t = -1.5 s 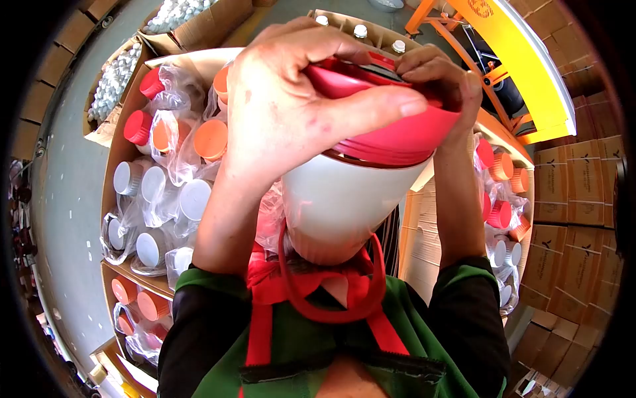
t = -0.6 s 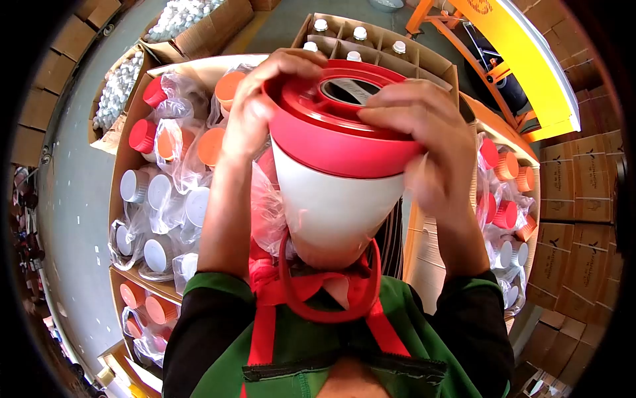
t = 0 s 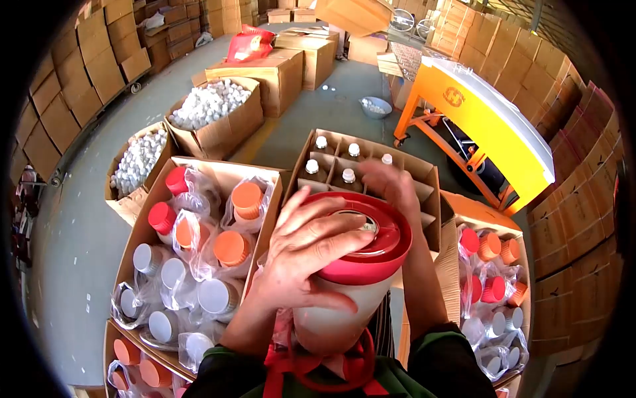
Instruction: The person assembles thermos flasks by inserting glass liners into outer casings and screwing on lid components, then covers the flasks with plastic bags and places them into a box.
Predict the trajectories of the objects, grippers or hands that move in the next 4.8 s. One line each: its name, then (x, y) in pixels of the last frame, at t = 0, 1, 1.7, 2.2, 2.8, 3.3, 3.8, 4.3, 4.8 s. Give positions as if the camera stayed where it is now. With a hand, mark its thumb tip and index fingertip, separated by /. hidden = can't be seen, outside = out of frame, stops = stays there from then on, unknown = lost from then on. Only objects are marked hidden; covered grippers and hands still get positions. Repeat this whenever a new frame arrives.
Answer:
white thermos casing with red handle: (336, 313) (337, 310) (325, 295) (325, 295) (358, 285) (317, 230) (209, 204) (217, 206) (217, 206)
red thermos base with black plug: (353, 237) (393, 264) (387, 250) (387, 250) (387, 238) (286, 281) (223, 255) hidden hidden
clear plastic bag: (278, 313) (298, 275) (278, 179) (345, 205) (334, 220) (339, 293) (215, 211) (221, 205) (221, 205)
left hand: (350, 314)/(364, 229) (297, 278)/(274, 255) (330, 210)/(330, 216) (308, 211)/(305, 208) (330, 359)/(351, 348) (250, 317)/(254, 288) (206, 225)/(219, 221) (176, 211)/(166, 198) (176, 218)/(162, 200)
right hand: (405, 175)/(372, 167) (474, 257)/(418, 248) (363, 169)/(347, 157) (411, 170)/(404, 165) (397, 255)/(382, 246) (341, 276)/(323, 270) (225, 207)/(217, 211) (343, 271)/(340, 261) (344, 265)/(338, 257)

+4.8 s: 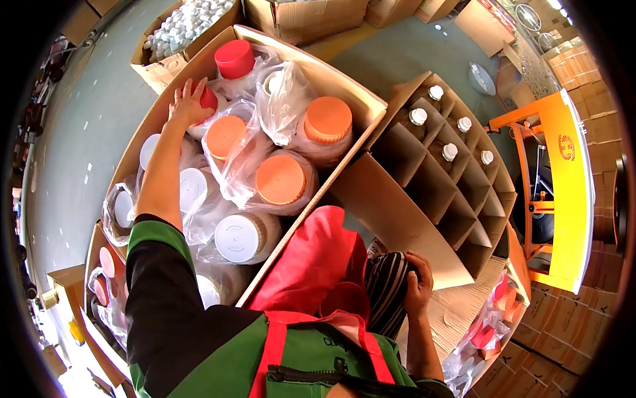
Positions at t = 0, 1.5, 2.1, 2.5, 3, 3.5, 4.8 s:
red ribbed cup cap: (203, 99) (278, 81) stops
white thermos casing with red handle: (204, 124) (205, 110) (260, 195) (420, 259) (388, 274) (341, 377) hidden
red thermos base with black plug: hidden hidden hidden (529, 224) (467, 269) outside (520, 239)
clear plastic bag: hidden (200, 108) (253, 148) (454, 226) (528, 301) (391, 263) (391, 263)
left hand: (214, 107)/(201, 79) (203, 123)/(199, 122) (199, 386)/outside (329, 387)/(366, 384) unknown
right hand: (411, 273)/(409, 259) (414, 284)/(413, 271) (418, 256)/(364, 265) (461, 288)/(440, 260) (471, 297)/(454, 265) outside (531, 315)/(539, 273)

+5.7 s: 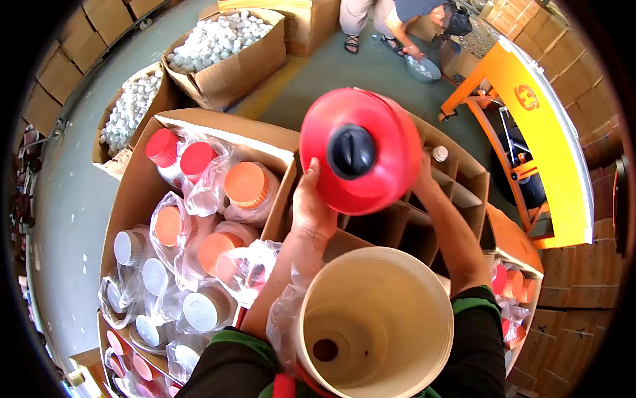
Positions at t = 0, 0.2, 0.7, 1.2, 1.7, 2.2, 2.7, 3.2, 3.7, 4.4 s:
white thermos casing with red handle: (376, 323) (376, 323) (376, 323) (376, 323) (376, 323) (376, 323) (336, 360) (337, 357) (337, 360) (338, 366)
red thermos base with black plug: (358, 151) (291, 137) (85, 138) hidden (182, 304) (385, 381) (387, 396) (383, 383) (373, 376) (386, 380)
silver glass liner: (411, 180) (429, 184) hidden hidden outside outside hidden hidden hidden hidden
left hand: (314, 157)/(329, 146) (317, 165)/(340, 156) (170, 291)/(250, 202) outside (229, 369)/(308, 331) outside/(342, 365) outside outside/(363, 390) outside/(364, 373) outside/(353, 395)
right hand: (389, 155)/(395, 142) (429, 179)/(445, 152) outside/(560, 383) outside outside/(377, 395) outside/(439, 372) outside outside outside outside

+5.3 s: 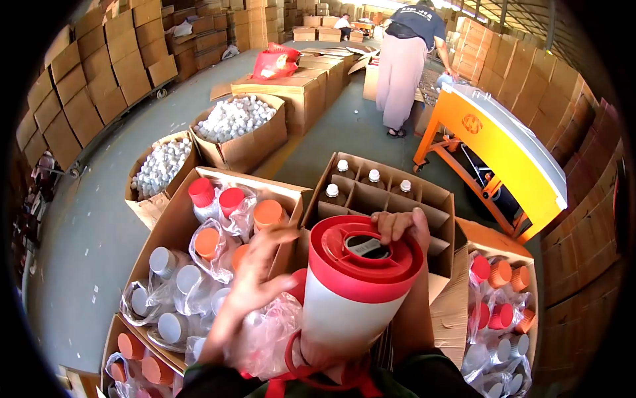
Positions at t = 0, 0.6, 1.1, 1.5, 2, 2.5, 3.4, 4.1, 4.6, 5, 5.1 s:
white thermos casing with red handle: (343, 318) (340, 342) (334, 321) stops
red thermos base with black plug: (365, 255) (364, 275) stops
clear plastic bag: (266, 336) (202, 210) (287, 193) (298, 188) (329, 198) (339, 196) (362, 288) (355, 299) (335, 295) (338, 188) (336, 190)
left hand: (305, 273)/(299, 235) (156, 175)/(175, 158) (265, 160)/(283, 156) (280, 163)/(298, 158) (307, 189)/(312, 186) (334, 194)/(338, 198) outside (313, 312)/(301, 304) (307, 319)/(301, 312) (288, 148)/(304, 151) (280, 156)/(293, 157)
right hand: (417, 205)/(398, 240) (448, 232)/(412, 256) outside (429, 226)/(423, 184) (352, 198)/(357, 195) (347, 210)/(340, 193) (398, 280)/(398, 276) (416, 283)/(420, 283) (411, 332)/(430, 239) (386, 170)/(386, 168) (389, 183)/(388, 183)

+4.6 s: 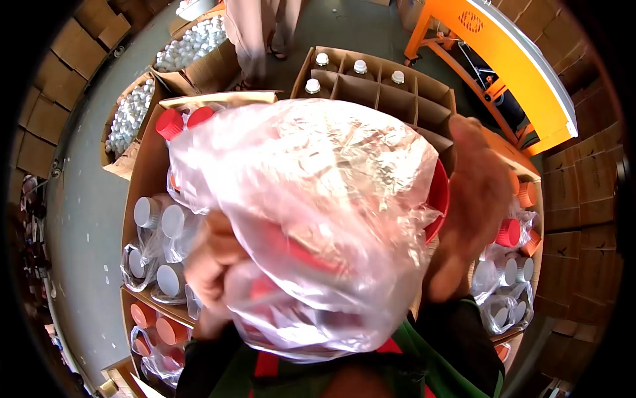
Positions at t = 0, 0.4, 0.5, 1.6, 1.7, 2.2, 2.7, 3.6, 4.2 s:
white thermos casing with red handle: (316, 258) (316, 258) (316, 258) (340, 249) (341, 244) (313, 237) (307, 145) (170, 183) hidden
red thermos base with black plug: (358, 194) (358, 194) (358, 194) (359, 173) (355, 161) (313, 159) (341, 251) hidden hidden
clear plastic bag: (313, 219) (308, 74) (309, 78) (323, 179) (325, 177) (317, 200) (307, 168) (158, 171) (148, 183)
large cardboard box with flap: (184, 204) (184, 204) (184, 204) (184, 204) (184, 204) (184, 204) (184, 204) (205, 193) (196, 198)
left hand: (276, 262)/(267, 251) (222, 33)/(245, 31) (219, 49)/(237, 45) (322, 323)/(346, 309) (329, 302)/(337, 291) (286, 282)/(255, 222) (291, 247)/(262, 195) (163, 189)/(162, 195) (200, 145)/(192, 134)
right hand: (428, 282)/(453, 130) (372, 51)/(373, 50) (379, 69)/(377, 70) (372, 192)/(374, 174) (361, 184)/(364, 161) (351, 281)/(367, 216) (356, 156)/(325, 144) (287, 84)/(288, 88) (241, 139)/(235, 135)

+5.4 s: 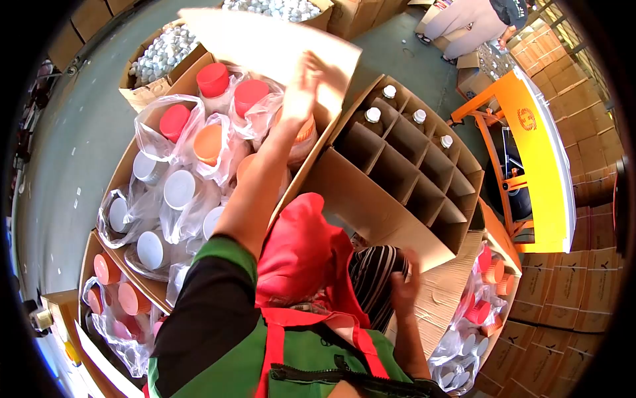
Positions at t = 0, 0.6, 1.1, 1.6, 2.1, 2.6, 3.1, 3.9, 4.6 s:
white thermos with red cap and base: (217, 93) (217, 93) (217, 93) (214, 83) (222, 48) (314, 237) (345, 256) (375, 275) (393, 263)
clear plastic bag: (223, 100) (223, 100) (223, 100) (222, 79) (222, 42) (311, 194) (339, 233) (436, 189) hidden
left hand: (313, 82)/(298, 64) (260, 118)/(260, 128) (277, 110)/(275, 119) (232, 82)/(232, 76) outside outside (296, 222)/(300, 163) (401, 143)/(395, 139) (442, 144)/(454, 122)
right hand: (394, 272)/(398, 257) (391, 248)/(389, 240) (379, 245)/(378, 237) (387, 237)/(386, 231) (386, 235)/(382, 228) (341, 183)/(297, 182) (397, 226)/(383, 210) (489, 221)/(468, 193) (476, 230)/(432, 206)

